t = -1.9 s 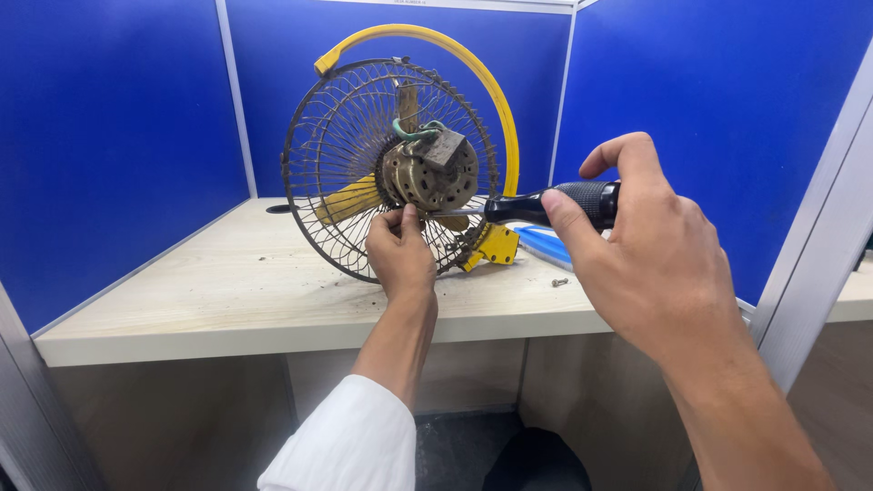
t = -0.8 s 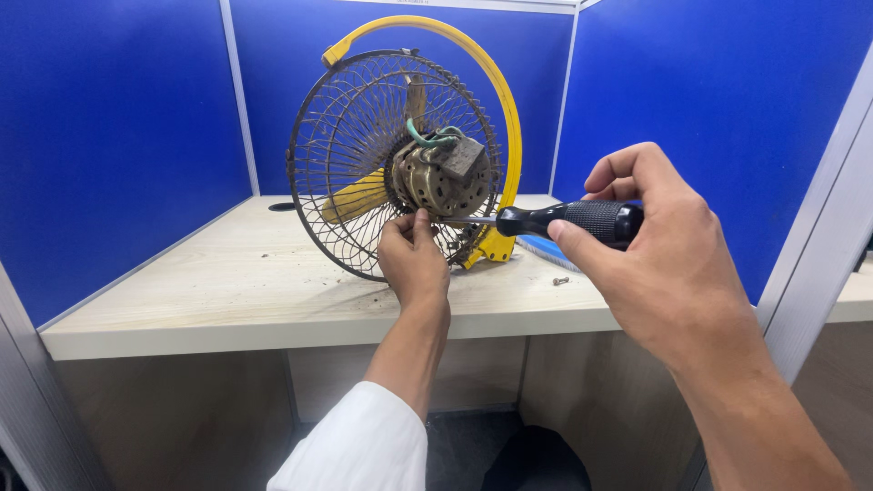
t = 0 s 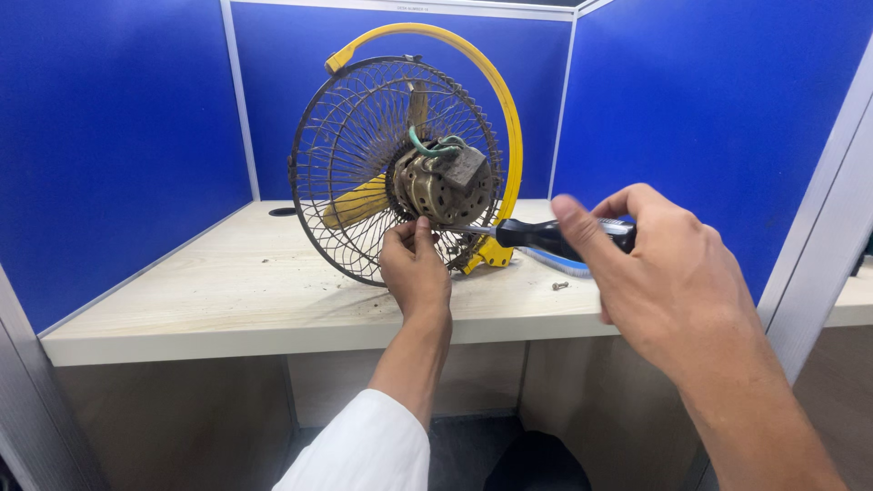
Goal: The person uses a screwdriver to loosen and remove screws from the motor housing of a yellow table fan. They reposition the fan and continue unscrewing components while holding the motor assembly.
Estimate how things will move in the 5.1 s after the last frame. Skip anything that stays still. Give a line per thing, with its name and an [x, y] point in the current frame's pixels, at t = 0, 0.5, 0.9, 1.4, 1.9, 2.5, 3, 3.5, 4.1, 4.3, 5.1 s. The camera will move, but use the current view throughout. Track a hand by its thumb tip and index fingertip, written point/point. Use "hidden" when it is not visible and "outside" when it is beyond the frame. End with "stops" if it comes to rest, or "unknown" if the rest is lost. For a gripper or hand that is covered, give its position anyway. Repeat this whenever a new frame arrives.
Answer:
black-handled screwdriver: [537, 235] [539, 237] [540, 249] [521, 276] [515, 276] [496, 281] [485, 283] [501, 286] [530, 254] [509, 256] [466, 299]
left hand: [423, 219]/[423, 227] [422, 220]/[423, 228] [424, 224]/[424, 232] [420, 229]/[422, 232] [424, 199]/[434, 209] [448, 170]/[434, 187] [441, 180]/[425, 195] [435, 187]/[404, 214] [364, 144]/[391, 169] [360, 153]/[386, 182] [340, 203]/[368, 218]
right hand: [565, 221]/[605, 235] [581, 217]/[608, 231] [572, 222]/[591, 249] [542, 253]/[570, 253] [530, 262]/[549, 272] [520, 280]/[529, 317] [493, 295]/[513, 324] [515, 319]/[533, 288] [545, 273]/[555, 292] [521, 272]/[534, 297] [496, 310]/[473, 334]

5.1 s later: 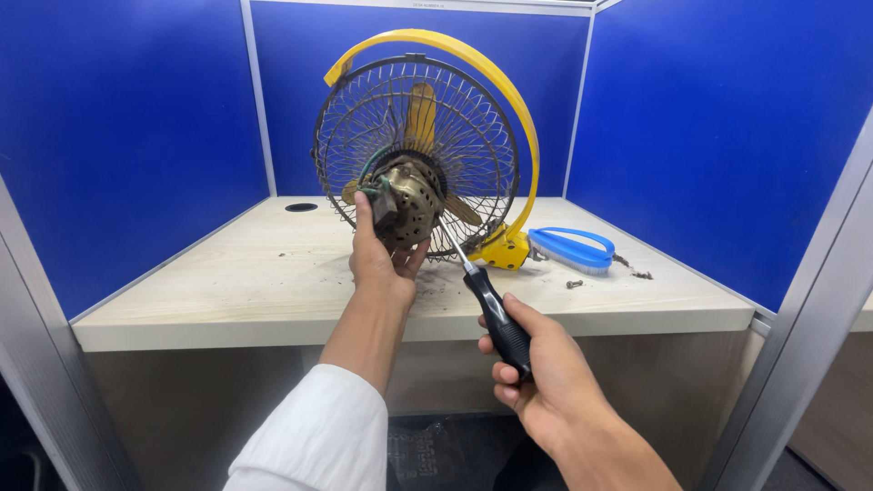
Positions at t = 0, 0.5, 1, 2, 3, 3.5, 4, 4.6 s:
yellow table fan: [419, 164] [423, 152] [422, 154] [420, 155] [418, 184] [447, 193] [426, 183] [417, 178]
black-handled screwdriver: [482, 288] [498, 283] [494, 288] [497, 285] [488, 308] [500, 319] [496, 315] [478, 297]
left hand: [357, 191]/[384, 207] [398, 183]/[413, 208] [386, 190]/[408, 212] [387, 192]/[409, 213] [432, 239]/[394, 246] [452, 260]/[387, 209] [448, 247]/[390, 217] [418, 201]/[422, 219]
right hand: [512, 299]/[489, 323] [526, 292]/[501, 316] [519, 297]/[492, 322] [521, 290]/[496, 315] [507, 308]/[492, 337] [521, 323]/[512, 356] [516, 322]/[509, 367] [488, 315]/[484, 343]

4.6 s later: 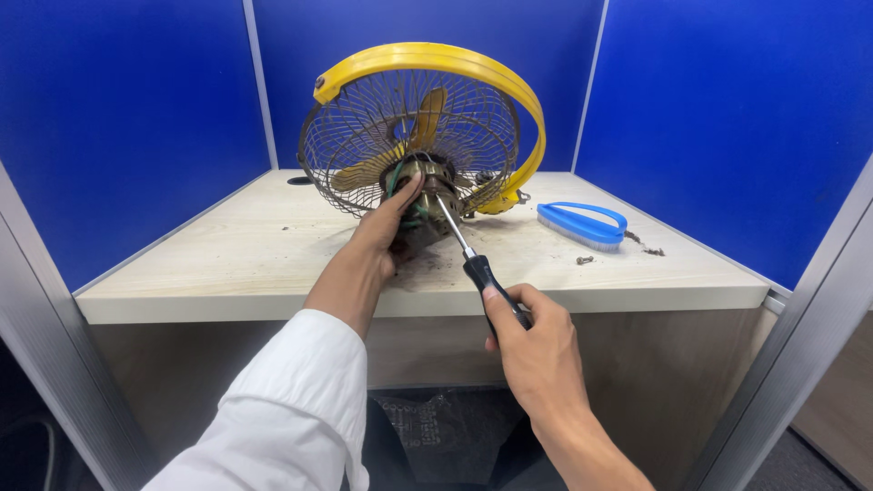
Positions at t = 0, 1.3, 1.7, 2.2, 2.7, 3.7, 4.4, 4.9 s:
yellow table fan: [419, 150] [416, 151] [410, 149] [399, 145] [398, 145] [400, 146] [401, 147] [409, 148]
black-handled screwdriver: [480, 271] [464, 278] [463, 275] [456, 271] [457, 271] [451, 274] [449, 279] [459, 281]
left hand: [419, 174]/[425, 193] [419, 173]/[423, 182] [412, 175]/[418, 183] [399, 171]/[410, 181] [399, 172]/[407, 181] [398, 173]/[410, 182] [400, 178]/[409, 187] [407, 179]/[412, 186]
right hand: [490, 290]/[486, 319] [468, 302]/[469, 325] [467, 292]/[462, 318] [463, 291]/[457, 318] [456, 300]/[473, 312] [462, 296]/[452, 316] [465, 287]/[435, 302] [466, 295]/[448, 310]

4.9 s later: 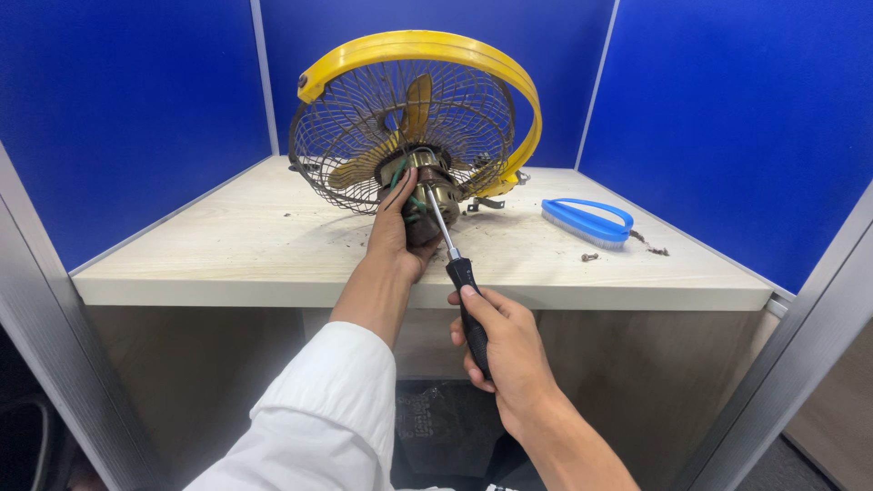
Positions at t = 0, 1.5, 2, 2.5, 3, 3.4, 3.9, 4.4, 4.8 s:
right hand: [467, 290]/[448, 304] [465, 289]/[452, 310] [481, 285]/[455, 305] [459, 277]/[449, 306] [446, 286]/[450, 320] [479, 283]/[455, 314] [471, 288]/[494, 316] [483, 274]/[448, 295] [462, 279]/[462, 300]

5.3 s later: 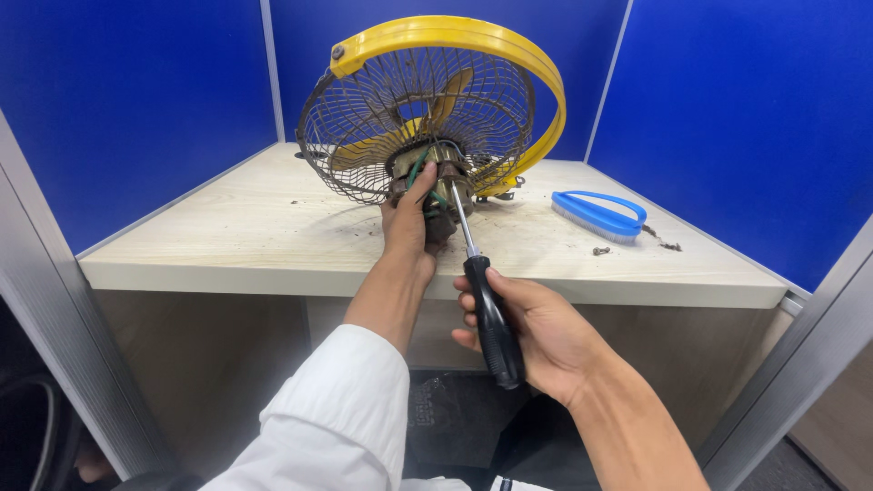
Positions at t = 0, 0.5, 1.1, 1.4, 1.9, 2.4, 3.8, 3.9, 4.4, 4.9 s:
yellow table fan: [428, 131] [433, 132] [431, 135] [431, 133] [434, 132] [430, 135] [442, 139] stops
black-handled screwdriver: [479, 277] [483, 279] [484, 279] [479, 280] [482, 281] [481, 280] [483, 292] [485, 292] [488, 293] [494, 293]
left hand: [434, 168]/[411, 179] [440, 169]/[416, 182] [437, 170]/[414, 181] [437, 171]/[414, 179] [439, 169]/[418, 179] [436, 170]/[416, 178] [457, 182]/[405, 197] [457, 182]/[409, 201] [463, 199]/[433, 183] [478, 204]/[473, 176]
right hand: [492, 270]/[457, 288] [454, 276]/[468, 290] [456, 252]/[470, 287] [477, 266]/[459, 265] [467, 261]/[474, 281] [455, 271]/[485, 265] [471, 289]/[473, 281] [474, 287]/[473, 280] [478, 288]/[476, 281] [484, 289]/[483, 282]

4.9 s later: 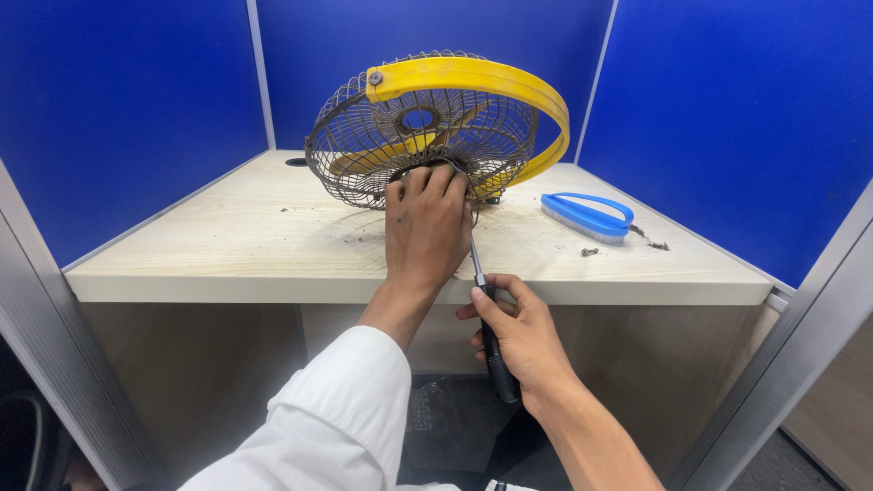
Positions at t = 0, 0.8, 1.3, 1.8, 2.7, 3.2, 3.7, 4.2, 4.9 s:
left hand: [467, 207]/[461, 180] [459, 204]/[456, 173] [454, 206]/[457, 178] [459, 204]/[459, 179] [461, 200]/[455, 179] [460, 202]/[454, 176] [458, 209]/[454, 174] [460, 209]/[455, 173] [451, 190]/[451, 178]
right hand: [474, 291]/[473, 284] [485, 286]/[475, 302] [504, 286]/[476, 308] [503, 285]/[478, 305] [496, 282]/[480, 302] [496, 285]/[478, 306] [489, 286]/[472, 304] [478, 284]/[471, 297] [485, 278]/[476, 285]

